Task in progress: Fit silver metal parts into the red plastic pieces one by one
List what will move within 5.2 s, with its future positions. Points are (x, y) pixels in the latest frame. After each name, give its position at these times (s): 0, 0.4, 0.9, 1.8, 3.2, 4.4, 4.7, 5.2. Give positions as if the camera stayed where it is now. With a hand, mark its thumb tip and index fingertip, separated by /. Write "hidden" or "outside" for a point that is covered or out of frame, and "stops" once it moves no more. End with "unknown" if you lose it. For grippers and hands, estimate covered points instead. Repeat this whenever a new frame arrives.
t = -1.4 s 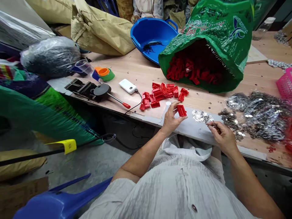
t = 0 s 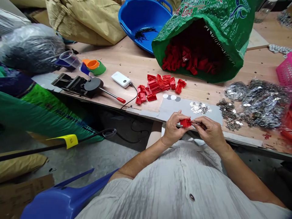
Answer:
red plastic piece: (186, 123) (186, 124) (186, 124) (188, 130) (186, 121) (187, 120) stops
small yellow-handled screwdriver: (201, 125) (199, 125) (206, 120) (200, 126) (218, 110) (216, 112) (215, 114) (209, 118)
left hand: (195, 130)/(190, 119) (196, 131)/(191, 120) (196, 131)/(190, 121) (197, 138)/(191, 127) (189, 125)/(186, 113) (190, 124)/(187, 113) (190, 122)/(188, 112) (190, 122)/(189, 111)
right hand: (194, 124)/(192, 124) (193, 123)/(190, 124) (197, 121)/(197, 122) (193, 128)/(196, 127) (210, 111)/(211, 110) (211, 113)/(207, 112) (206, 115)/(204, 113) (199, 120)/(197, 117)

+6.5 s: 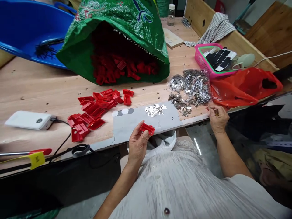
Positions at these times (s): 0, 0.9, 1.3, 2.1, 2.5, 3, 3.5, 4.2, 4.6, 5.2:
red plastic piece: (147, 128) (146, 130) (142, 132) (146, 131) (146, 131) (148, 131) (145, 131) (143, 129) stops
small yellow-handled screwdriver: (216, 111) (207, 110) (169, 113) (161, 125) (161, 125) (161, 125) (161, 129) (159, 128) (159, 128) (156, 128)
left hand: (147, 130)/(143, 121) (146, 131)/(142, 122) (143, 134)/(139, 125) (148, 135)/(144, 125) (149, 135)/(145, 125) (147, 134)/(145, 124) (147, 134)/(144, 123) (150, 132)/(148, 123) (151, 132)/(149, 124) (150, 132)/(146, 127)
right hand: (209, 108)/(208, 108) (198, 109)/(197, 107) (166, 115)/(166, 115) (152, 132)/(155, 127) (151, 131)/(156, 128) (151, 132)/(156, 128) (154, 135)/(152, 132) (155, 129)/(152, 129) stops

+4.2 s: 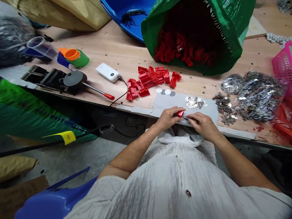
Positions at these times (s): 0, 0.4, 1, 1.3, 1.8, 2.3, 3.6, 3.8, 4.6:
red plastic piece: (179, 114) (179, 114) (179, 114) (180, 116) (184, 121) (181, 130) hidden hidden hidden
red plastic piece: (144, 92) (144, 92) (144, 92) (144, 92) (144, 92) (144, 92) (144, 92) (146, 94) (181, 117)
small yellow-handled screwdriver: (193, 120) (193, 120) (191, 119) (194, 123) (203, 123) (212, 123) (234, 120) (236, 121) (203, 119)
left hand: (185, 120)/(186, 111) (185, 120)/(186, 112) (184, 120)/(183, 113) (183, 115)/(179, 112) (181, 113)/(182, 118) (185, 132)/(183, 133) (142, 95)/(142, 91) (145, 95)/(144, 94) (187, 122)/(184, 113)
right hand: (190, 120)/(186, 118) (189, 120)/(186, 118) (189, 120)/(186, 117) (191, 124)/(186, 114) (190, 123)/(184, 116) (206, 121)/(203, 118) (226, 120)/(227, 119) (227, 118)/(229, 116) (196, 118)/(195, 117)

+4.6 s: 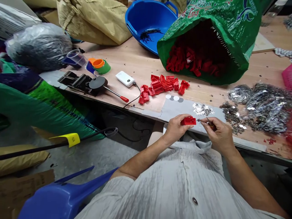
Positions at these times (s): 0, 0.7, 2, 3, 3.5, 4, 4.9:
red plastic piece: (189, 121) (191, 126) (194, 132) (186, 123) (189, 119) (191, 119) (186, 119)
small yellow-handled screwdriver: (210, 124) (204, 127) (206, 129) (208, 110) (210, 118) (205, 126) (199, 125)
left hand: (194, 126)/(192, 118) (194, 128)/(196, 122) (199, 139)/(197, 129) (189, 126)/(187, 116) (191, 122)/(190, 111) (192, 122)/(193, 111) (190, 124)/(193, 116)
right hand: (203, 123)/(202, 122) (199, 126)/(194, 125) (199, 133)/(200, 130) (204, 112)/(203, 112) (200, 119)/(200, 119) (196, 126)/(194, 126) (195, 125)/(191, 123)

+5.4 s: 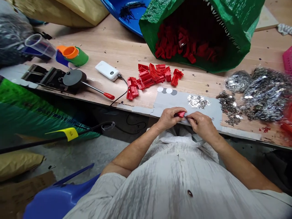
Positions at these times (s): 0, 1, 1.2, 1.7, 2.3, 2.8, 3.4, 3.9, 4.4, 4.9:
red plastic piece: (180, 114) (180, 114) (180, 114) (181, 114) (184, 123) (178, 131) hidden hidden hidden hidden
red plastic piece: (130, 94) (130, 94) (130, 94) (130, 94) (130, 94) (130, 94) (130, 94) (130, 94) (129, 97) (123, 95)
small yellow-handled screwdriver: (193, 120) (191, 120) (190, 120) (196, 121) (207, 118) (216, 117) (209, 105) (210, 107) stops
left hand: (185, 120)/(187, 113) (185, 120)/(186, 113) (185, 120)/(186, 114) (186, 118)/(183, 112) (181, 115)/(183, 119) (183, 134)/(183, 134) (172, 126)/(173, 123) (135, 104)/(133, 100) (135, 100)/(126, 92) (126, 99)/(122, 93)
right hand: (189, 119)/(185, 119) (189, 120)/(186, 120) (188, 119)/(185, 119) (194, 122)/(188, 116) (191, 124)/(184, 118) (210, 116)/(207, 113) (207, 105)/(205, 106) (206, 110)/(205, 109) (205, 110)/(207, 109) (206, 110)/(202, 109)

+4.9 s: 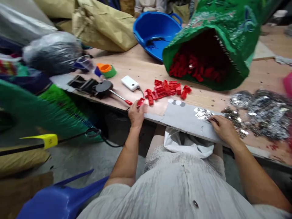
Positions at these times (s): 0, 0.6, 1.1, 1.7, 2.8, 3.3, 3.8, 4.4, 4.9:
red plastic piece: (141, 102) (173, 113) (192, 124) (199, 129) (195, 136) (195, 137) (196, 133) (197, 133) (198, 135)
small yellow-handled screwdriver: (215, 121) (260, 131) (249, 138) (254, 137) (209, 137) (210, 133) stops
left hand: (142, 106)/(140, 101) (168, 110)/(167, 112) (186, 122)/(187, 118) (198, 131)/(197, 125) (196, 123)/(198, 132) (197, 124)/(197, 132) (197, 125)/(199, 129) (201, 138)/(201, 131) (201, 141)/(200, 133)
right hand: (212, 121)/(208, 120) (250, 128)/(247, 126) (241, 136)/(239, 134) (242, 134)/(243, 133) (202, 135)/(197, 135) (201, 133)/(203, 134) (201, 133)/(205, 133) (201, 133)/(204, 131) (201, 137)/(204, 134)

